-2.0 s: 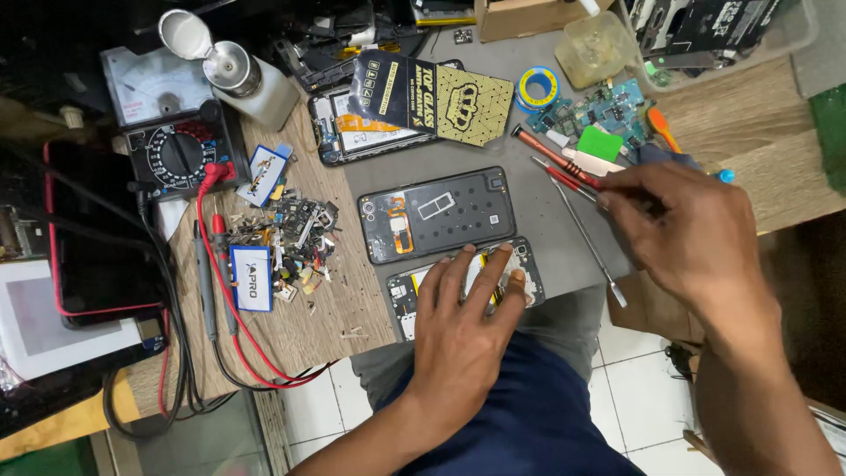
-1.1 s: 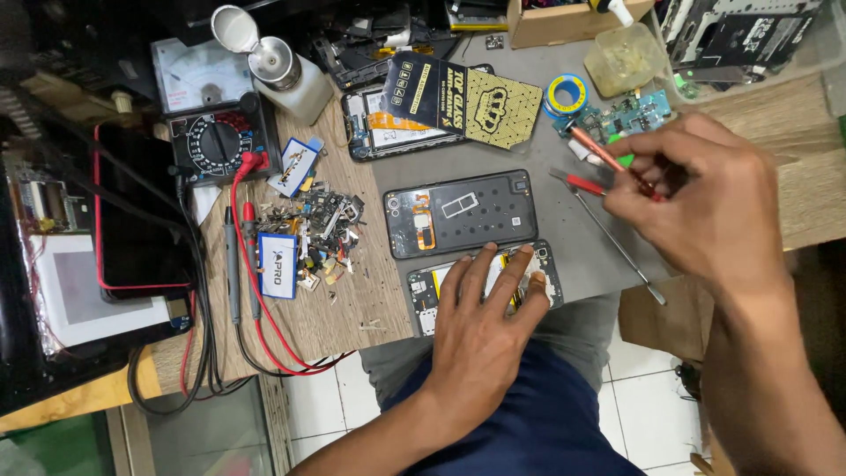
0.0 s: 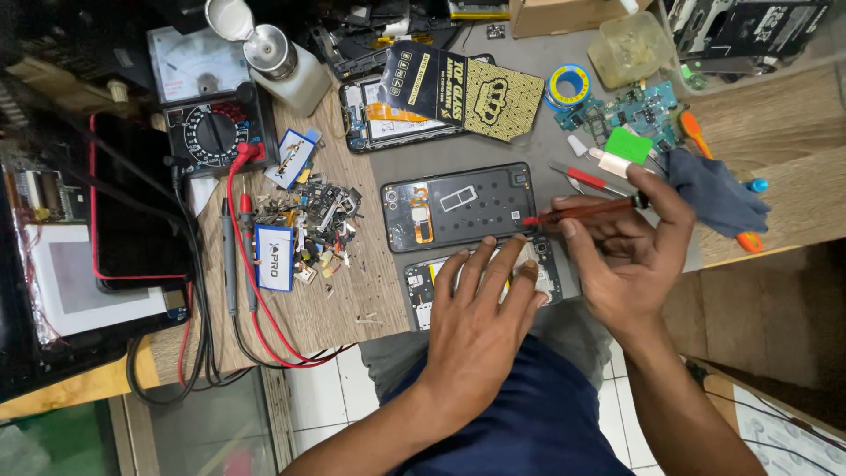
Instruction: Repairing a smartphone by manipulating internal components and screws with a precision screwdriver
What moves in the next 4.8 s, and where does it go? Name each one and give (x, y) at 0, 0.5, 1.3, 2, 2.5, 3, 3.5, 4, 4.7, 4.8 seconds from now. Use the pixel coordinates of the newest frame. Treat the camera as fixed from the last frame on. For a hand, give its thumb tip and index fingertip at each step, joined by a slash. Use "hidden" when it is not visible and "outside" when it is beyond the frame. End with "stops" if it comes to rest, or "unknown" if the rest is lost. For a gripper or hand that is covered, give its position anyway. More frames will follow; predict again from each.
copper and red precision screwdriver: (586, 210) (606, 205) (608, 206) (611, 206) (613, 206) (617, 207) (616, 208) (634, 217) (612, 222) (611, 223)
left hand: (543, 287)/(530, 268) (545, 289)/(543, 255) (546, 291)/(544, 251) (546, 294)/(554, 251) (544, 291)/(548, 248) (547, 291)/(548, 246) (547, 291)/(547, 247) (547, 294)/(540, 258) (546, 291)/(544, 253) (547, 291)/(544, 248)
right hand: (567, 222)/(632, 177) (598, 210)/(664, 153) (596, 210)/(666, 154) (597, 213)/(667, 153) (599, 213)/(671, 155) (599, 215)/(676, 159) (597, 218)/(683, 159) (611, 227)/(710, 185) (588, 236)/(659, 196) (588, 234)/(663, 195)

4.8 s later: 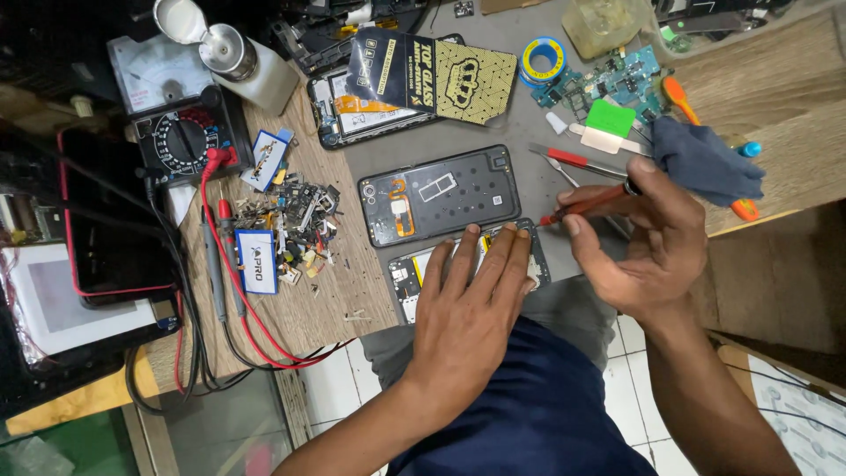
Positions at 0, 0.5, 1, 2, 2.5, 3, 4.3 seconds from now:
copper and red precision screwdriver: (591, 202) (594, 199) (586, 204) (568, 216) (561, 220) (563, 218) (554, 222)
left hand: (530, 278)/(524, 234) (510, 283)/(533, 230) (525, 283)/(537, 238) (507, 285)/(533, 240) (506, 283)/(530, 239) (516, 283)/(529, 240) (501, 288)/(525, 240)
right hand: (570, 216)/(640, 170) (573, 214)/(646, 165) (566, 216)/(633, 171) (555, 224)/(594, 194) (546, 227)/(585, 199) (559, 224)/(588, 190) (543, 221)/(568, 189)

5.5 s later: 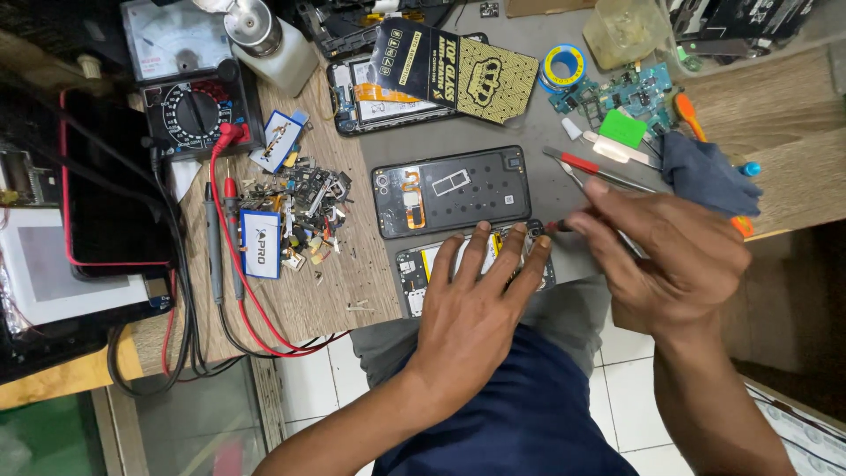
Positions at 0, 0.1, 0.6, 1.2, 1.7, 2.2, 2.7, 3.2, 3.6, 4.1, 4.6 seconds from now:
copper and red precision screwdriver: (566, 226) (558, 228) (582, 219) (584, 212) (578, 212) (592, 200) (537, 183) (599, 203) (613, 230) (606, 232) (603, 233)
left hand: (519, 285)/(543, 241) (518, 285)/(544, 240) (517, 285)/(542, 240) (531, 285)/(544, 242) (534, 284)/(544, 240) (529, 284)/(542, 242) (522, 283)/(532, 256) (542, 275)/(518, 271) (552, 281)/(524, 261) (532, 268)/(517, 269) (530, 268)/(517, 271)
right hand: (572, 212)/(597, 187) (561, 222)/(592, 189) (579, 221)/(595, 173) (590, 214)/(606, 151) (562, 218)/(581, 169) (595, 205)/(626, 156) (537, 190)/(552, 149) (607, 201)/(656, 142) (622, 231)/(662, 172) (611, 232)/(647, 176) (605, 235)/(645, 179)

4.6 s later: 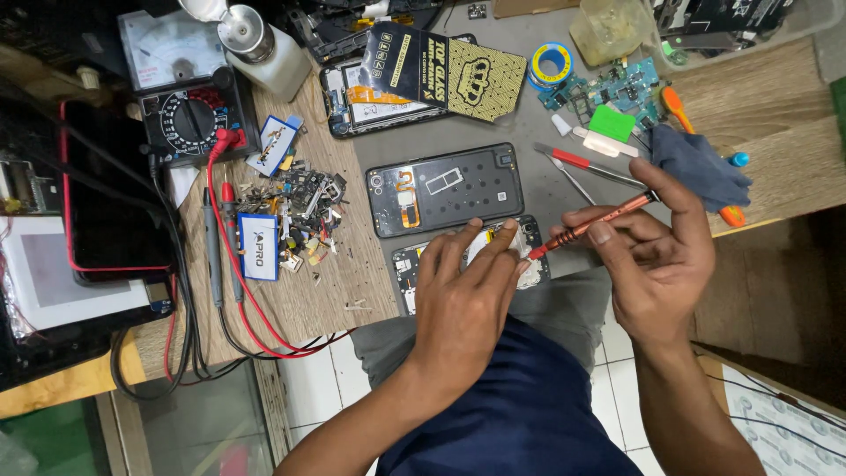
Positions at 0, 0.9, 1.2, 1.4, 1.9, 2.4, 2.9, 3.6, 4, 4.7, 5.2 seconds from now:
copper and red precision screwdriver: (594, 223) (594, 228) (590, 234) (610, 229) (592, 204) (573, 205) (564, 209) (548, 211) stops
left hand: (524, 260)/(511, 263) (523, 261)/(510, 265) (523, 263)/(510, 266) (532, 266)/(511, 265) (532, 267)/(514, 266) (507, 272)/(515, 269) (506, 272)/(513, 269) (503, 272)/(513, 268) stops
right hand: (596, 225)/(633, 168) (594, 229)/(635, 172) (588, 239)/(636, 183) (610, 230)/(666, 174) (587, 208)/(630, 160) (568, 208)/(605, 162) (562, 212)/(588, 170) (537, 216)/(562, 178) (549, 210)/(564, 172) (547, 210)/(557, 164) (559, 212)/(563, 167)

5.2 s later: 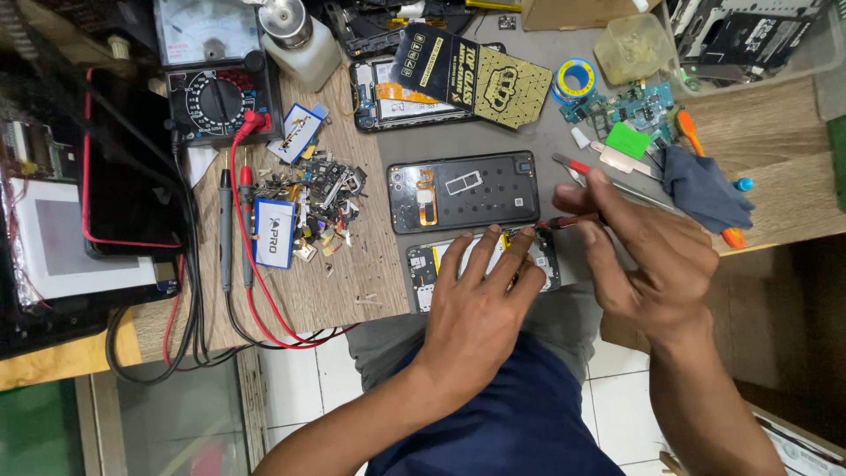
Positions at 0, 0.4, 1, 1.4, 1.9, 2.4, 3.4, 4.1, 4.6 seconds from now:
copper and red precision screwdriver: (571, 219) (562, 222) (547, 229) (547, 229) (565, 220) (562, 218) (556, 220) (541, 168) (545, 172)
right hand: (587, 220)/(598, 176) (578, 211)/(590, 180) (551, 220)/(576, 188) (557, 221)/(577, 192) (579, 218)/(579, 174) (546, 219)/(563, 176) (567, 227)/(567, 196) (541, 179)/(564, 134) (545, 181)/(562, 137)

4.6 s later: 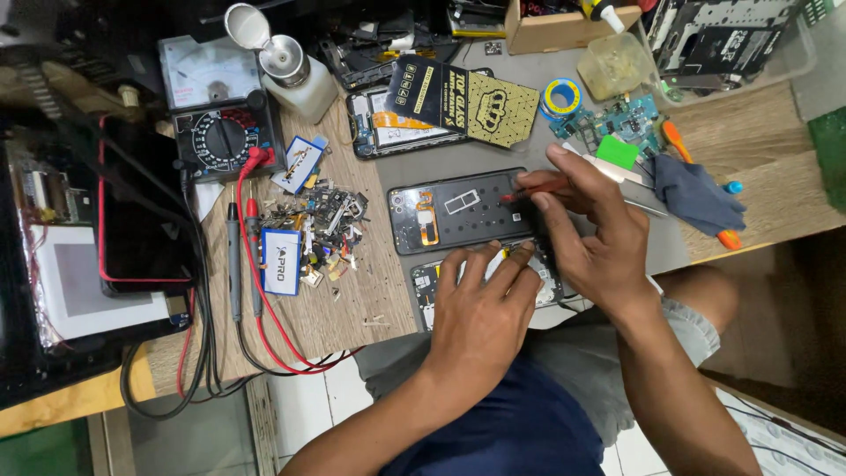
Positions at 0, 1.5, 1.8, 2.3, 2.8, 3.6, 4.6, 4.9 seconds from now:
copper and red precision screwdriver: (539, 189) (612, 265) (606, 266) (601, 266) (628, 254) (598, 250) (574, 257) (576, 256)
left hand: (534, 285)/(529, 282) (543, 277)/(534, 266) (540, 276)/(533, 267) (540, 279)/(533, 267) (549, 289)/(537, 272) (528, 295)/(552, 267) stops
right hand: (541, 197)/(553, 156) (610, 272)/(663, 234) (605, 272)/(650, 234) (601, 276)/(648, 235) (623, 260)/(677, 223) (593, 252)/(622, 221) (577, 253)/(605, 229) (582, 251)/(600, 229)

